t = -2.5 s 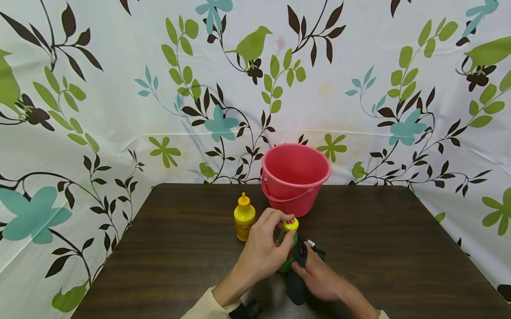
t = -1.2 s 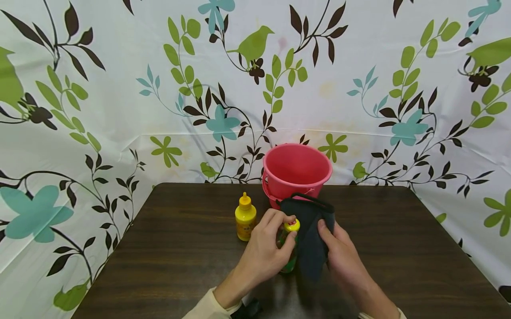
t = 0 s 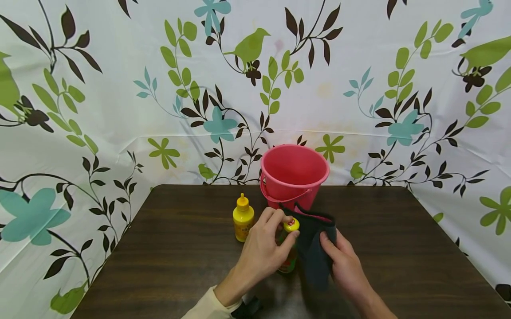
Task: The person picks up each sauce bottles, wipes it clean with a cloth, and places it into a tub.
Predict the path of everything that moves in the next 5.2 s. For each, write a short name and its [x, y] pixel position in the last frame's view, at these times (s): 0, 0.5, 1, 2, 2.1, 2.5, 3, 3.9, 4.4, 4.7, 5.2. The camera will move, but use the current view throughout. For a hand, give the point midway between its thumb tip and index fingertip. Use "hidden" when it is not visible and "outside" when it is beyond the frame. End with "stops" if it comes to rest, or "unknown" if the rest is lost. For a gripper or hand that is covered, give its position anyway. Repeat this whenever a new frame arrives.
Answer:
dark gray and pink cloth: [315, 244] [306, 247] [300, 250] [301, 273] [301, 273] [301, 275] [301, 274] [306, 247] [312, 228] [316, 224] [316, 231]
right hand: [307, 230] [294, 225] [283, 223] [286, 244] [286, 246] [284, 251] [286, 249] [292, 229] [310, 215] [318, 213] [316, 222]

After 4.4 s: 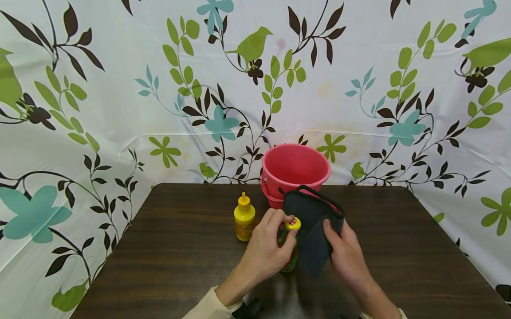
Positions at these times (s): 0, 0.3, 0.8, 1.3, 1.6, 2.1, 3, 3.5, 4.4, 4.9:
dark gray and pink cloth: [314, 228] [318, 223] [318, 231] [313, 242] [309, 248] [304, 250] [301, 265] [303, 273] [306, 269] [305, 264]
right hand: [312, 215] [320, 212] [318, 221] [306, 220] [297, 224] [291, 225] [287, 234] [290, 246] [289, 242] [289, 233]

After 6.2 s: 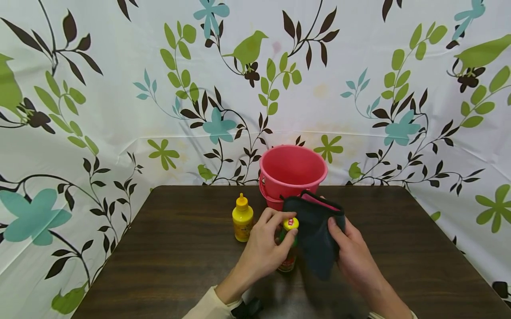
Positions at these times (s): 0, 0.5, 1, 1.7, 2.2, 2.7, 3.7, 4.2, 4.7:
dark gray and pink cloth: [317, 232] [344, 240] [401, 249] [395, 263] [388, 272] stops
left hand: [288, 224] [288, 224] [289, 224] [289, 224] [290, 224] [290, 224] [292, 235] stops
right hand: [316, 210] [349, 217] [406, 229] [392, 235] [372, 250] [356, 257] [350, 263] [336, 234] [318, 182]

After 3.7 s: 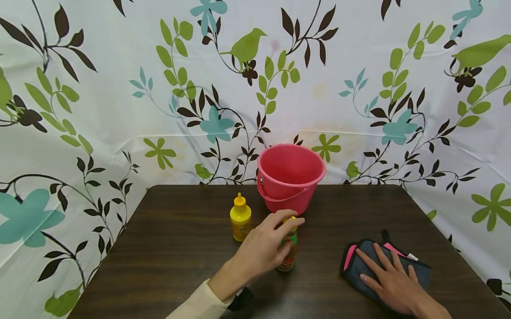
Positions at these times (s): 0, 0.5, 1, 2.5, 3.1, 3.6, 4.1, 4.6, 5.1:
green-labeled sauce bottle with yellow cap: [287, 245] [288, 245] [288, 245] [287, 245] [286, 245] [283, 242] [276, 227] [270, 190] [272, 164]
left hand: [290, 235] [291, 236] [291, 236] [291, 236] [290, 227] [282, 222] [274, 202] [267, 161] [270, 128]
right hand: [348, 262] [334, 233] [316, 182] [296, 182] stops

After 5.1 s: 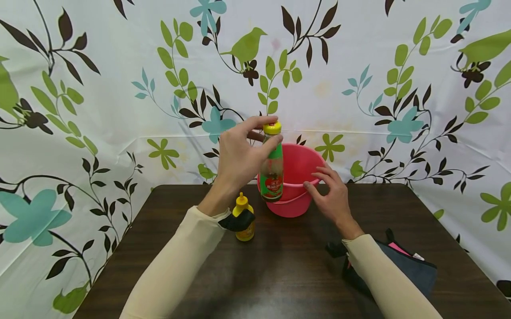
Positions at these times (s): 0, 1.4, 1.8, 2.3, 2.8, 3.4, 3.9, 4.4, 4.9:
green-labeled sauce bottle with yellow cap: [271, 164] [282, 140] [279, 142] [281, 158] [282, 168] [281, 173] stops
left hand: [270, 127] [275, 105] [271, 111] [279, 131] [281, 151] [276, 165] [277, 162] [282, 143] [272, 153]

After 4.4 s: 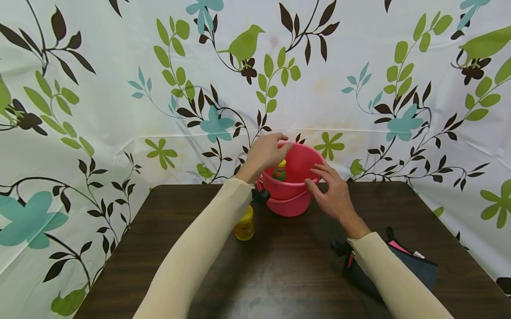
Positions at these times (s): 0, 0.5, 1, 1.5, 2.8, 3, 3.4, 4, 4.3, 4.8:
yellow mustard squeeze bottle: [244, 222] [244, 222] [244, 222] [244, 222] [257, 227] [267, 230] [277, 235] stops
left hand: [281, 142] [271, 152] [263, 175] [241, 196] [251, 207] [262, 211] [273, 214] stops
right hand: [300, 176] [298, 184] [292, 203] [282, 238] [285, 237] [290, 238] [300, 243] [311, 239] [333, 247] [344, 258]

